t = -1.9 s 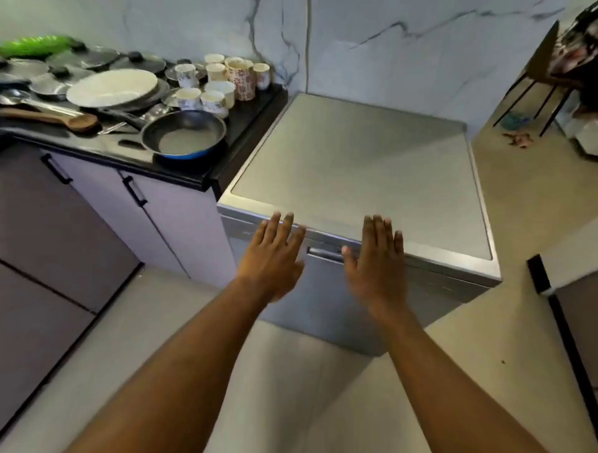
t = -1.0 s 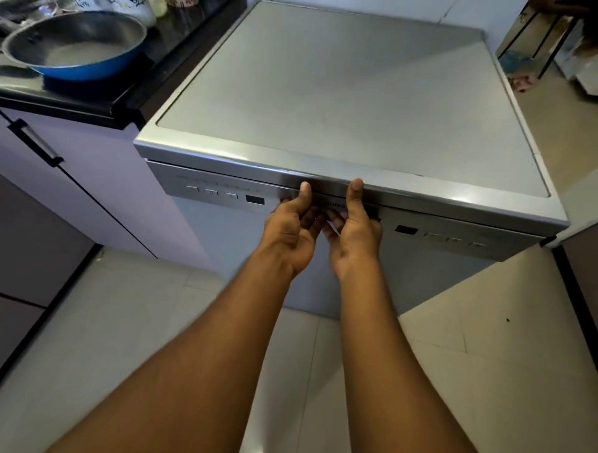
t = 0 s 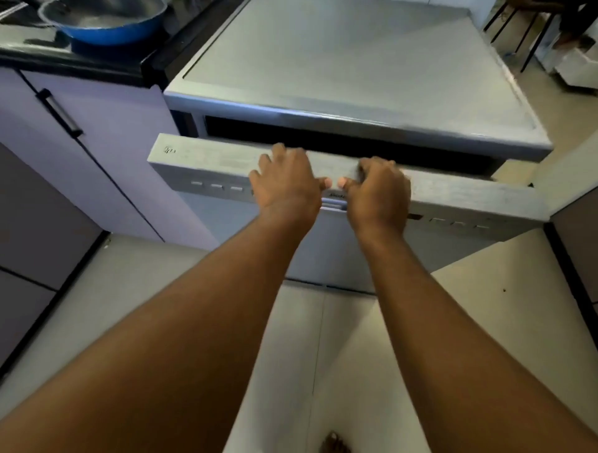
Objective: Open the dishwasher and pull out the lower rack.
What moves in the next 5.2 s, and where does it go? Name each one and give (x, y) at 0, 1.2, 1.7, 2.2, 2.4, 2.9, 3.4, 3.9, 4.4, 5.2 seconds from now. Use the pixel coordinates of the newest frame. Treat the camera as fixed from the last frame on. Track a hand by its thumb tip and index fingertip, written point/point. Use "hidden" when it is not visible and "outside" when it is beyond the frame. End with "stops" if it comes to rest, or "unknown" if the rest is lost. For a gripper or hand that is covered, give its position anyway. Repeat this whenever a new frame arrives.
silver dishwasher door: (329, 229) (314, 315) (304, 365) (304, 390) (301, 396) (302, 387) (299, 374) (298, 366) (300, 357) (303, 366)
left hand: (328, 175)/(300, 158) (291, 280)/(271, 251) unknown
right hand: (342, 176)/(355, 170) (323, 303)/(343, 285) (319, 397)/(329, 371) outside/(313, 448) outside outside outside outside outside outside/(320, 431)

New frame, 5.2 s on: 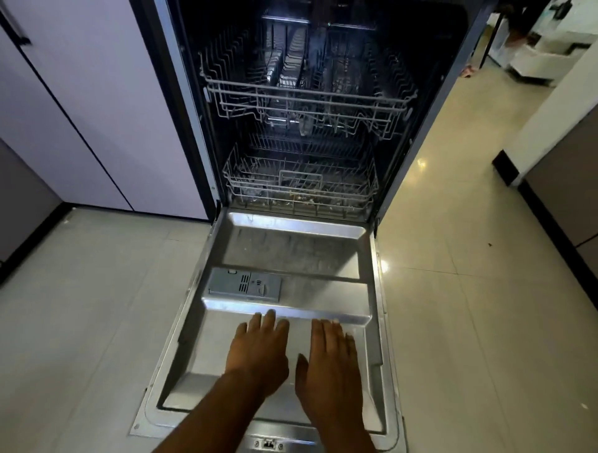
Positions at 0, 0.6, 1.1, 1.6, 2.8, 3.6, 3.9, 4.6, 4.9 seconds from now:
grey wire dishwasher rack: (308, 84) (308, 84) (308, 84) (311, 94) (302, 166) (297, 188) (295, 188) (303, 172) (303, 172)
left hand: (281, 347)/(285, 312) (272, 259)/(280, 215) (262, 152)/(270, 109) (293, 120)/(293, 84) (253, 258)/(266, 215) (239, 317)/(258, 257) (214, 317)/(231, 252) unknown
right hand: (292, 391)/(312, 346) (328, 252)/(348, 212) (320, 144)/(335, 107) (333, 117)/(344, 94) (335, 270)/(349, 234) (333, 318)/(352, 286) (287, 299)/(325, 253) unknown

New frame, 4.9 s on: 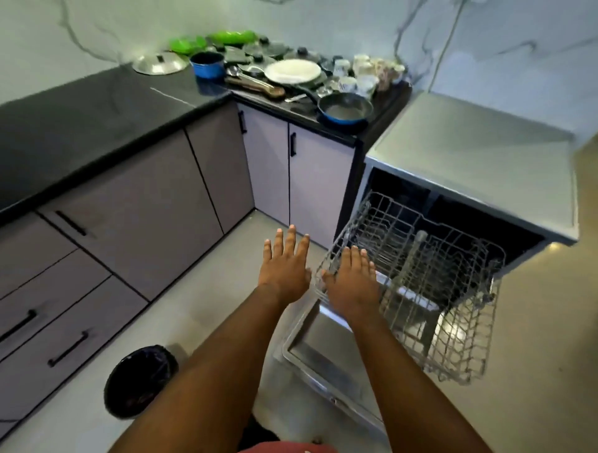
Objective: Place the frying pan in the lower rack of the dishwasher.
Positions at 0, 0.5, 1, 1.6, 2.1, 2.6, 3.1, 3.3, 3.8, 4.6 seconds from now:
blue frying pan: (345, 108) (345, 108) (345, 108) (345, 108) (345, 108) (345, 108) (345, 108) (348, 109) (349, 107) (311, 119)
left hand: (310, 265)/(304, 230) (232, 192)/(227, 161) (212, 162)/(212, 135) (253, 123)/(254, 101) (269, 107)/(274, 91) (269, 111)/(280, 102) (267, 109)/(280, 102) (267, 109)/(282, 102) (268, 111)/(280, 101) (256, 134)/(268, 119)
right hand: (324, 267)/(349, 244) (249, 180)/(274, 158) (228, 146)/(252, 128) (263, 115)/(283, 103) (281, 99)/(297, 102) (294, 91)/(288, 95) (304, 87)/(300, 91) (305, 91)/(304, 100) (302, 111)/(299, 113) (285, 136)/(294, 136)

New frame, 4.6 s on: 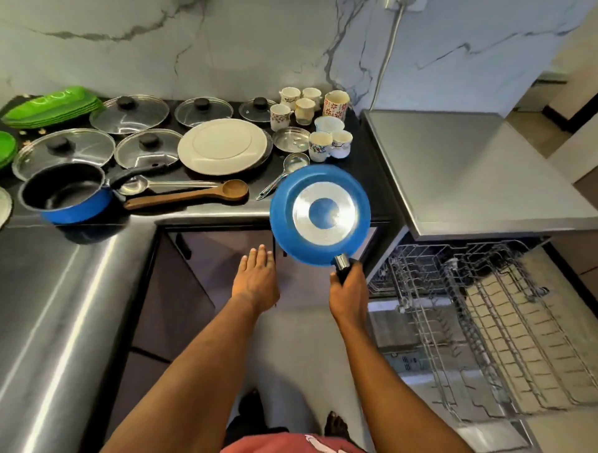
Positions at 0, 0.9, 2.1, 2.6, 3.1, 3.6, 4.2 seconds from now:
blue frying pan: (320, 214) (360, 336) (527, 318) (493, 284) (486, 278) (486, 279) (503, 285)
left hand: (271, 283)/(267, 247) (350, 418)/(313, 380) (526, 363)/(499, 333) (486, 319)/(475, 297) (483, 322)/(466, 298) (483, 324)/(466, 300) (488, 330)/(475, 307)
right hand: (332, 271)/(342, 263) (413, 390)/(415, 380) (558, 358)/(562, 353) (521, 315)/(523, 308) (514, 307)/(514, 295) (509, 306)/(518, 292) (499, 322)/(513, 307)

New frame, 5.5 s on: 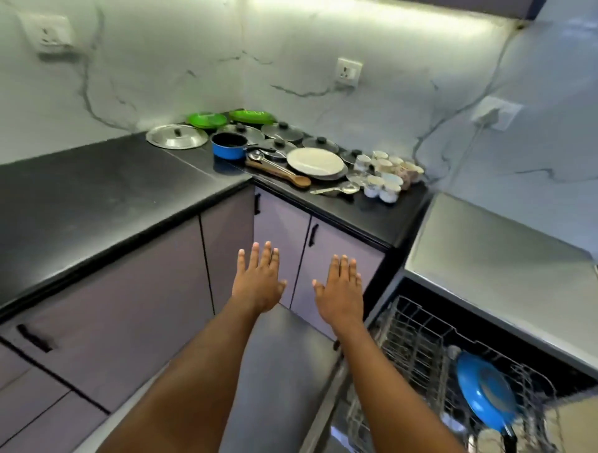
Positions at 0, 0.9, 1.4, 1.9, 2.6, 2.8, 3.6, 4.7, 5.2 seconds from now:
blue saucepan: (229, 146) (229, 146) (229, 146) (230, 142) (219, 132) (225, 120) (281, 182) (334, 315) (449, 405)
left hand: (284, 276)/(274, 244) (237, 207)/(227, 187) (224, 179)/(213, 165) (226, 184)/(216, 165) (226, 183)/(217, 162) (226, 183)/(216, 162) (260, 211)/(254, 190) (285, 358)/(281, 318) (398, 445)/(392, 401)
right hand: (316, 278)/(339, 253) (259, 201)/(274, 185) (253, 154)/(259, 151) (252, 143)/(259, 147) (241, 142)/(245, 141) (237, 131)/(249, 133) (289, 208)/(298, 204) (341, 368)/(350, 360) outside

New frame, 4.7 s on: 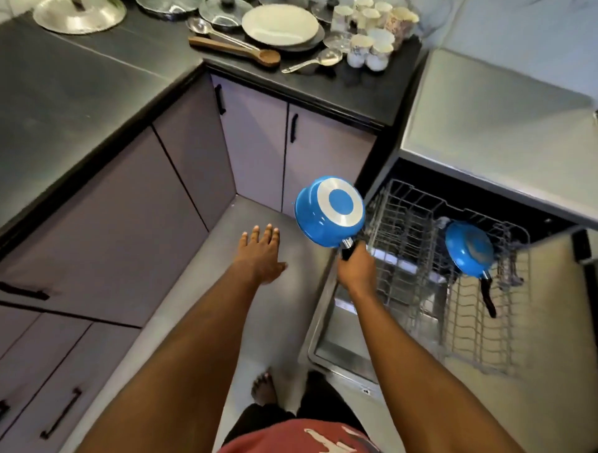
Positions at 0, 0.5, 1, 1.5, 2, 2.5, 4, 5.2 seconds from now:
blue saucepan: (330, 211) (442, 268) (464, 291) (473, 295) (466, 300) (473, 296) (473, 296) hidden
left hand: (287, 260)/(275, 224) (398, 306)/(390, 274) (417, 308)/(413, 283) (420, 308)/(415, 284) (426, 305)/(419, 282) (426, 305)/(419, 282) (382, 253)/(374, 220) (239, 104)/(229, 78)
right hand: (343, 258)/(351, 250) (459, 312)/(457, 308) (475, 327)/(472, 324) (476, 333)/(486, 328) (474, 338)/(484, 330) (485, 313)/(517, 315) (394, 255)/(413, 227) (259, 104)/(272, 89)

